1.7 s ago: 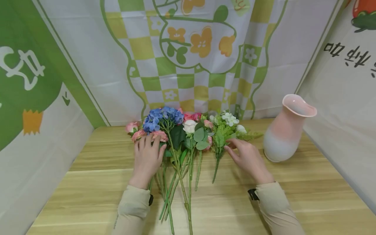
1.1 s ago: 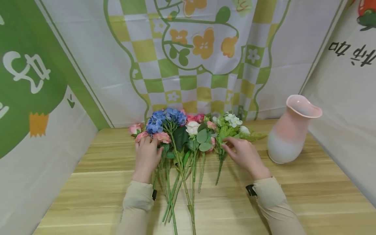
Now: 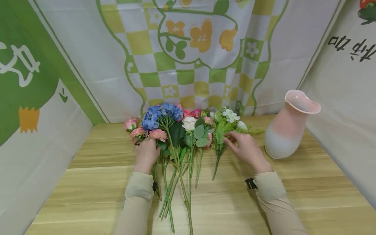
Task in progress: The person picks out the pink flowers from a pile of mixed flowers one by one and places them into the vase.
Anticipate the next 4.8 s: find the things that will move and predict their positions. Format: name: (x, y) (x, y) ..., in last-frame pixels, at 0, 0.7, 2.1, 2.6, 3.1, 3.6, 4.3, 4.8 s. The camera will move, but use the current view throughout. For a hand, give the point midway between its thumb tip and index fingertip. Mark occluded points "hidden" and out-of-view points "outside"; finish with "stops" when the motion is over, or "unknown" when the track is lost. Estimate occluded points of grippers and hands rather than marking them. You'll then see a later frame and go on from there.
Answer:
pink peony stem with two blooms and a bud: (157, 138) (158, 137) (163, 130) (160, 127) (154, 123) (153, 121) (142, 117) (142, 132)
pink peony stem with two blooms and a bud: (139, 135) (139, 135) (140, 130) (139, 128) (135, 124) (135, 122) (133, 115) (132, 127)
left hand: (155, 145) (153, 147) (159, 135) (158, 132) (155, 127) (155, 123) (143, 118) (141, 138)
right hand: (218, 137) (218, 137) (217, 139) (215, 137) (213, 134) stops

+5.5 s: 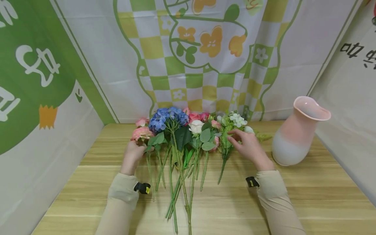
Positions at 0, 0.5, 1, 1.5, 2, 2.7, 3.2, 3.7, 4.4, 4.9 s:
pink peony stem with two blooms and a bud: (152, 139) (150, 127) (143, 120) (141, 111) (159, 116) (169, 120) (181, 124) (182, 125) (173, 123) (165, 116)
pink peony stem with two blooms and a bud: (141, 137) (136, 133) (131, 128) (139, 104) (164, 108) (177, 112) (192, 116) (197, 119) (196, 127) (192, 129)
left hand: (148, 144) (142, 137) (137, 126) (139, 114) (152, 120) (165, 127) (177, 130) (178, 133) (168, 132) (161, 124)
right hand: (221, 135) (221, 135) (222, 135) (222, 135) (222, 135) (207, 129) (194, 122) (197, 128) (215, 121) (212, 126)

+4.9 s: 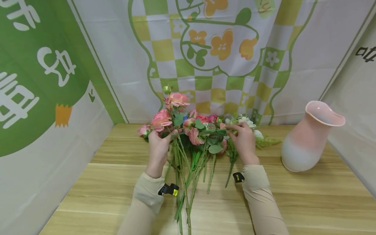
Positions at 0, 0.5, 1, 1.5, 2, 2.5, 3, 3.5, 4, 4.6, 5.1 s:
pink peony stem with two blooms and a bud: (174, 117) (170, 114) (181, 114) (187, 116) (189, 119) (191, 120) (194, 122) (197, 120) (204, 115) (225, 93) (248, 67)
left hand: (170, 125) (170, 120) (180, 121) (186, 120) (191, 122) (195, 124) (198, 126) (198, 127) (181, 131) (164, 131) (155, 132)
right hand: (221, 129) (221, 136) (219, 130) (214, 128) (208, 130) (207, 133) (206, 134) (209, 133) (216, 126) (237, 106) (259, 84)

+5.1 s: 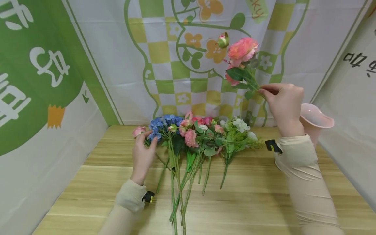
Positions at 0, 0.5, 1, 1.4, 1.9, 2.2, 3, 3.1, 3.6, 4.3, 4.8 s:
pink peony stem with two blooms and a bud: (242, 70) (262, 47) (281, 47) (282, 54) (286, 62) (289, 68) (288, 80) (290, 80) (298, 81) (294, 90) (290, 93)
left hand: (151, 134) (141, 132) (144, 133) (140, 134) (130, 137) (130, 138) (132, 143) stops
right hand: (253, 87) (271, 68) (286, 70) (286, 75) (288, 82) (288, 89) (290, 99) (291, 100) (296, 102) (292, 109) (291, 111)

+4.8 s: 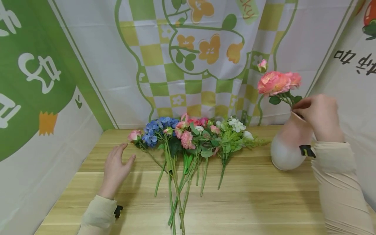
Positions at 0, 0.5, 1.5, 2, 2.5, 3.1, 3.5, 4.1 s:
pink peony stem with two blooms and a bud: (283, 91) (286, 94) (289, 96) stops
left hand: (127, 149) (128, 149) (131, 144) (149, 139) (166, 136) (188, 138) (195, 141) (197, 137)
right hand: (285, 109) (286, 109) (292, 98) (265, 109) (244, 120) (234, 126) (232, 128) (239, 125)

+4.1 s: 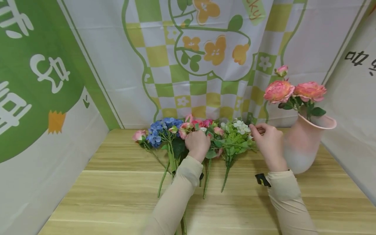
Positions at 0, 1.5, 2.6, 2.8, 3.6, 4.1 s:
pink peony stem with two blooms and a bud: (189, 131) (188, 118) (186, 119) (185, 121) (178, 120) (181, 120)
left hand: (201, 139) (189, 124) (184, 128) (183, 130) (179, 129) (184, 130)
right hand: (244, 127) (241, 128) (230, 130) (226, 130) (204, 129) (202, 134)

